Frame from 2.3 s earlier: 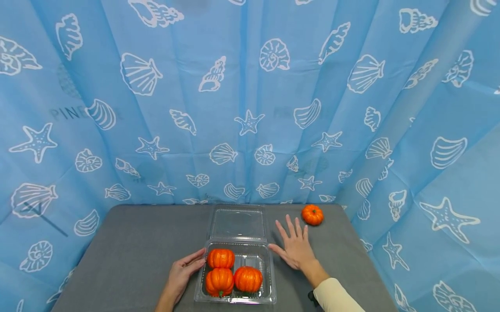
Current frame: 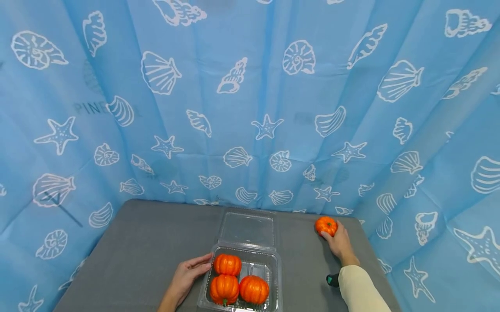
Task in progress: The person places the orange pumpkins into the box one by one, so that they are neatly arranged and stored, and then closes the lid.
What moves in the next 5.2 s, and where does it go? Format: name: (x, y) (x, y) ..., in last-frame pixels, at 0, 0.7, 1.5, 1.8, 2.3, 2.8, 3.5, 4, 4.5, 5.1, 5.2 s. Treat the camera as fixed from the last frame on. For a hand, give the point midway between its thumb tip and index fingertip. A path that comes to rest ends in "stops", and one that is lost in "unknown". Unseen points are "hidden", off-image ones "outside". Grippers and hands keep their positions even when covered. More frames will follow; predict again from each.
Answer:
small orange pumpkin: (326, 227) (328, 225) (320, 228) (315, 228) (312, 227) (304, 226) (296, 226) (284, 234) (269, 247) (259, 257) (259, 258)
right hand: (335, 227) (336, 224) (327, 224) (322, 225) (319, 225) (315, 221) (304, 223) (289, 232) (275, 246) (266, 259) (266, 260)

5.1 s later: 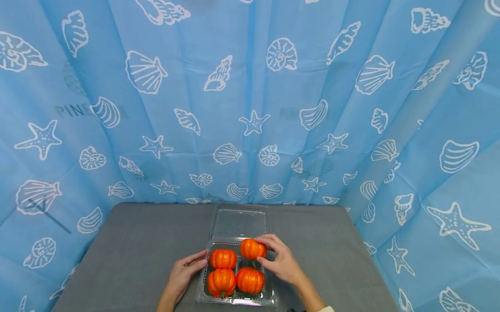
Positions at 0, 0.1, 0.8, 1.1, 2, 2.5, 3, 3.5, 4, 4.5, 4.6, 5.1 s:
small orange pumpkin: (253, 249) (253, 249) (251, 255) (250, 255) (251, 259) (257, 258) stops
right hand: (260, 249) (259, 251) (257, 257) (255, 257) (255, 253) (270, 237) (274, 236) (274, 234) stops

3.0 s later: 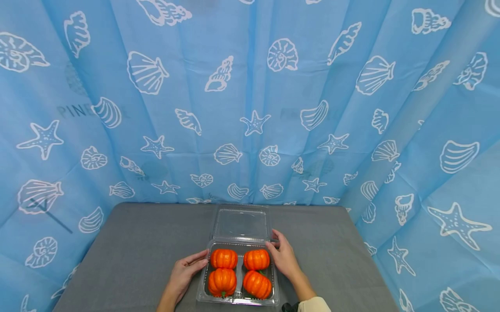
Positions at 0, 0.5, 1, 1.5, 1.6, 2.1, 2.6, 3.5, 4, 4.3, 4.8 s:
right hand: (274, 236) (274, 235) (274, 233) (274, 231) (274, 231) (274, 232) (276, 237) (279, 248) stops

